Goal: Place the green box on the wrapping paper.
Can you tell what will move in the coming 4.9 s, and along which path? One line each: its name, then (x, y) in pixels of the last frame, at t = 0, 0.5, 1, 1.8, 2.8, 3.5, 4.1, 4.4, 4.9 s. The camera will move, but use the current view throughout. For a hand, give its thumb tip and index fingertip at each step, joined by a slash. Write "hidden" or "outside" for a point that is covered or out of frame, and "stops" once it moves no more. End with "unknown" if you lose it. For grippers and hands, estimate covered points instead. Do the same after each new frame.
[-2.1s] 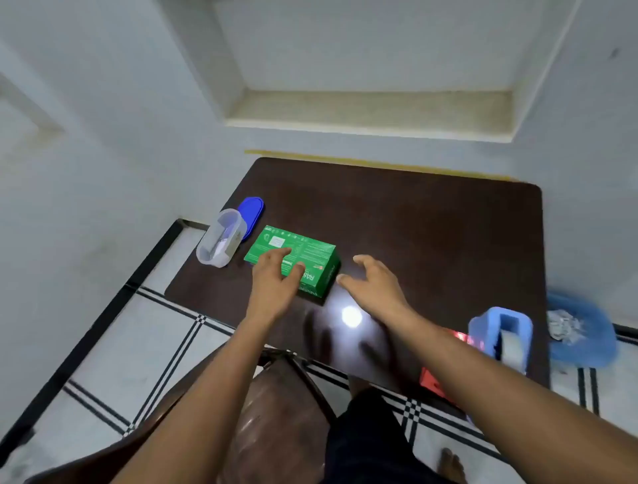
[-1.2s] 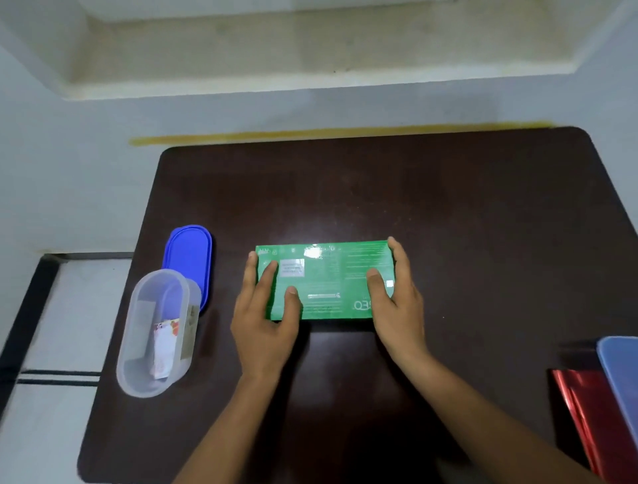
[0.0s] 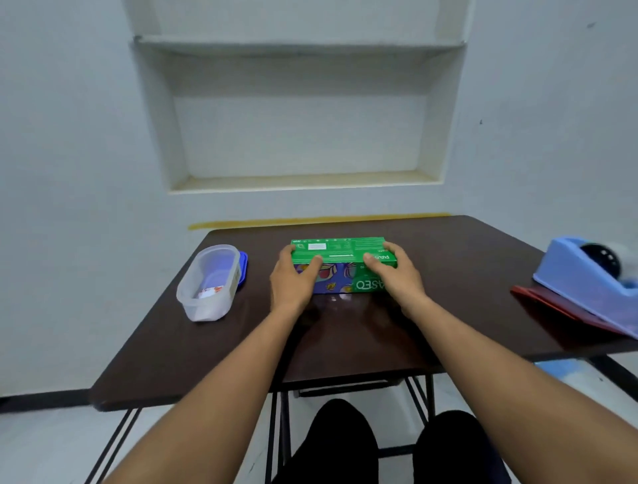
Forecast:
green tissue box: (342, 264) (339, 258) (339, 258) (339, 258) (246, 301) (255, 325) stops
clear plastic container: (209, 283) (209, 283) (212, 286) (215, 255) (218, 242) stops
blue plastic lid: (240, 267) (240, 267) (239, 268) (228, 247) (238, 244) stops
left hand: (318, 256)/(295, 246) (281, 231)/(281, 223) (202, 259)/(199, 264) (209, 216)/(205, 223) (235, 272)/(236, 260) (395, 247)/(400, 248) (559, 299)/(539, 286) (551, 293)/(539, 284) (550, 289)/(535, 281)
right hand: (364, 253)/(382, 243) (323, 242)/(320, 230) (227, 256)/(235, 264) (231, 231)/(235, 239) (246, 272)/(254, 262) (403, 253)/(405, 247) (613, 279)/(586, 253) (593, 284)/(590, 230) (579, 272)/(588, 223)

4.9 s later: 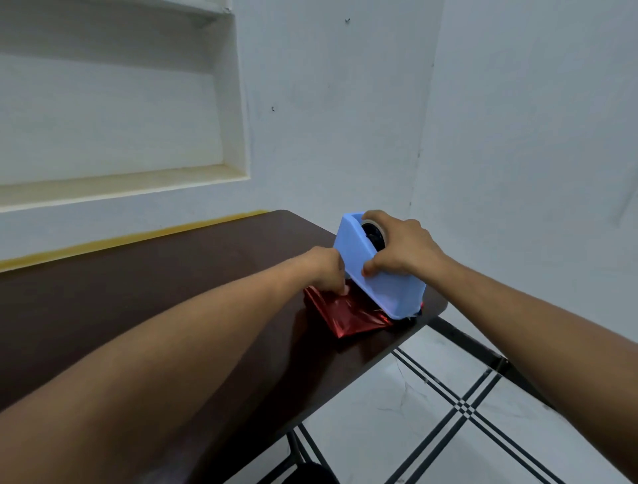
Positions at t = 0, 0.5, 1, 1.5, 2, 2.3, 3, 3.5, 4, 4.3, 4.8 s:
blue tape dispenser: (379, 267) (258, 259) (227, 275) (231, 269) stops
red and silver wrapping paper: (347, 311) (133, 260) outside (50, 294) (64, 319) (45, 316) outside (70, 349) (74, 372) (81, 377) (89, 365)
left hand: (346, 289)/(334, 282) (99, 205)/(96, 204) (105, 220)/(83, 204) (147, 324)/(151, 315) (64, 303)/(44, 310) (70, 292)/(59, 283) (68, 256)/(70, 269) (101, 314)/(93, 318) (96, 308)/(85, 303) (117, 298)/(108, 282) (126, 295)/(117, 280)
right hand: (363, 270)/(363, 216) (250, 261)/(255, 211) (223, 280)/(225, 229) (172, 254)/(152, 240) (130, 317)/(119, 319) (131, 319)/(132, 314) (107, 296)/(89, 291) (121, 411)/(113, 409) (82, 418)/(99, 366) (68, 384)/(77, 340) (65, 396)/(94, 349)

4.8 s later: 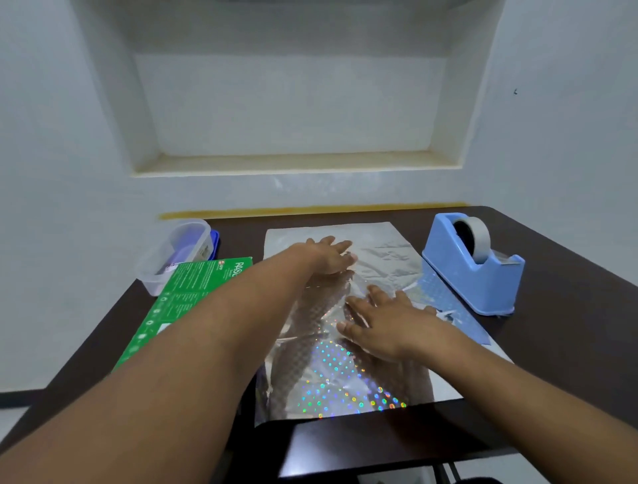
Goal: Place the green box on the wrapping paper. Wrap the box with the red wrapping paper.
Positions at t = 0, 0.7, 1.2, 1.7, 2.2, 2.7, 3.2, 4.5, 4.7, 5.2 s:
green tissue box: (189, 299) (175, 365) (242, 261) (355, 270) (355, 278) (351, 272) (350, 271) (333, 295) stops
red and silver wrapping paper: (354, 304) (360, 355) (360, 355) (360, 355) (360, 355) (370, 334) (370, 334) (371, 330) (355, 330) (348, 336)
left hand: (359, 256)/(346, 241) (250, 302)/(236, 275) (279, 259)/(272, 192) (336, 293)/(348, 231) (338, 296)/(346, 243) (329, 228)/(321, 219) (320, 232)/(320, 225) (287, 254)/(274, 263) (276, 251)/(263, 253) (328, 292)/(323, 252)
right hand: (337, 321)/(345, 292) (260, 293)/(247, 303) (302, 214)/(305, 229) (386, 237)/(404, 252) (387, 248)/(403, 266) (342, 282)/(337, 234) (350, 297)/(335, 236) (390, 289)/(383, 268) (373, 282)/(369, 263) (374, 272)/(368, 261)

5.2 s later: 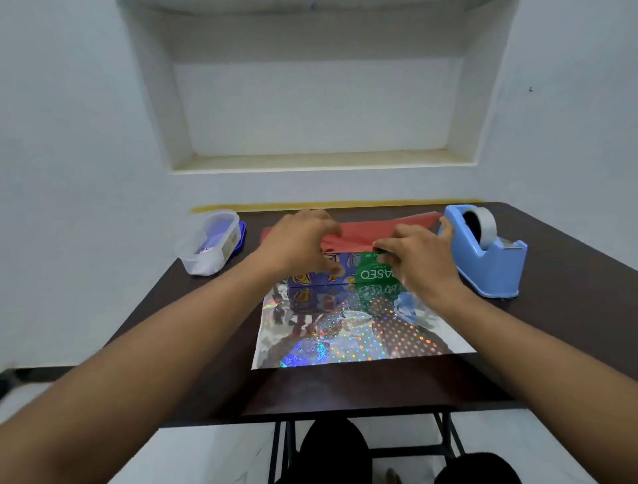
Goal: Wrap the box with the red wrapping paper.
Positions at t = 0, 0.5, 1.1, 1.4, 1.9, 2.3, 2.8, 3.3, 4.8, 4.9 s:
left hand: (343, 271)/(339, 238) (318, 257)/(329, 257) (312, 262)/(316, 250) (308, 263)/(307, 260) (281, 265)/(293, 253) (326, 253)/(320, 260) (367, 258)/(368, 244) (352, 258)/(352, 249) (378, 249)/(381, 242) (377, 252)/(379, 245)
right hand: (385, 256)/(380, 246) (385, 255)/(385, 252) (394, 261)/(393, 251) (397, 259)/(395, 254) (396, 260)/(392, 250) (397, 263)/(397, 254) (407, 267)/(402, 268) (387, 250)/(374, 248) (382, 260)/(379, 250) (396, 259)/(389, 250)

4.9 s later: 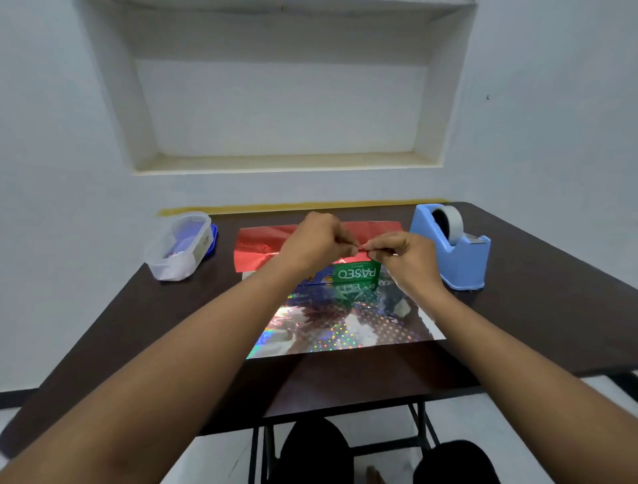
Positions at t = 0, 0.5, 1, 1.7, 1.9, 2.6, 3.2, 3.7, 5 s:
blue tape dispenser: (451, 245) (451, 245) (440, 246) (435, 246) (442, 245) stops
left hand: (354, 250)/(356, 244) (354, 248)/(357, 242) (353, 247)/(354, 242) (354, 247)/(355, 241) (352, 249)/(354, 241) (275, 238)/(256, 245) (268, 239)/(251, 244) (329, 244)/(330, 240) (351, 250)/(350, 244)
right hand: (372, 257)/(366, 248) (374, 249)/(367, 242) (449, 245)/(454, 216) (430, 259)/(457, 240) (380, 240)/(369, 226) (361, 247)/(353, 243) (361, 248)/(353, 242) (361, 250)/(353, 243) (454, 229)/(467, 244)

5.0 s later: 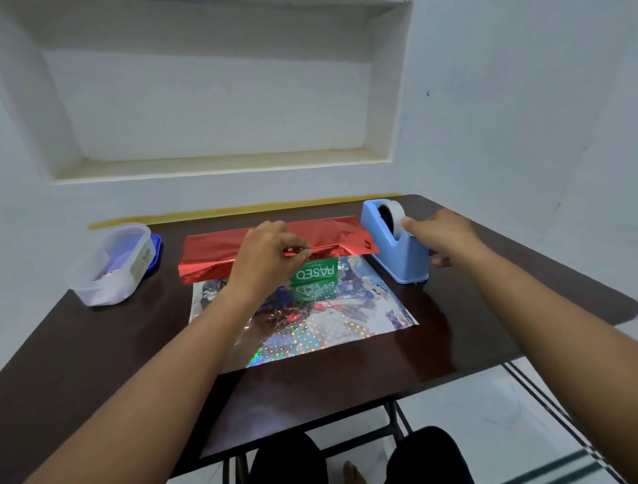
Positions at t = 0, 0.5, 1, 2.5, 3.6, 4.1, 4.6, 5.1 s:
piece of clear tape: hidden (414, 217) (414, 231) (324, 252) hidden hidden hidden hidden
left hand: (308, 252)/(307, 246) (309, 253)/(309, 247) (307, 253)/(307, 246) (307, 252)/(309, 243) (305, 252)/(306, 243) (305, 252)/(306, 243) (285, 257)/(289, 248) (286, 255)/(289, 246)
right hand: (407, 223)/(420, 236) (417, 218)/(414, 218) (414, 243)/(419, 244) (325, 249)/(347, 240) (331, 267)/(349, 269) (322, 244)/(343, 245) (324, 248)/(321, 240) (404, 225)/(421, 230)

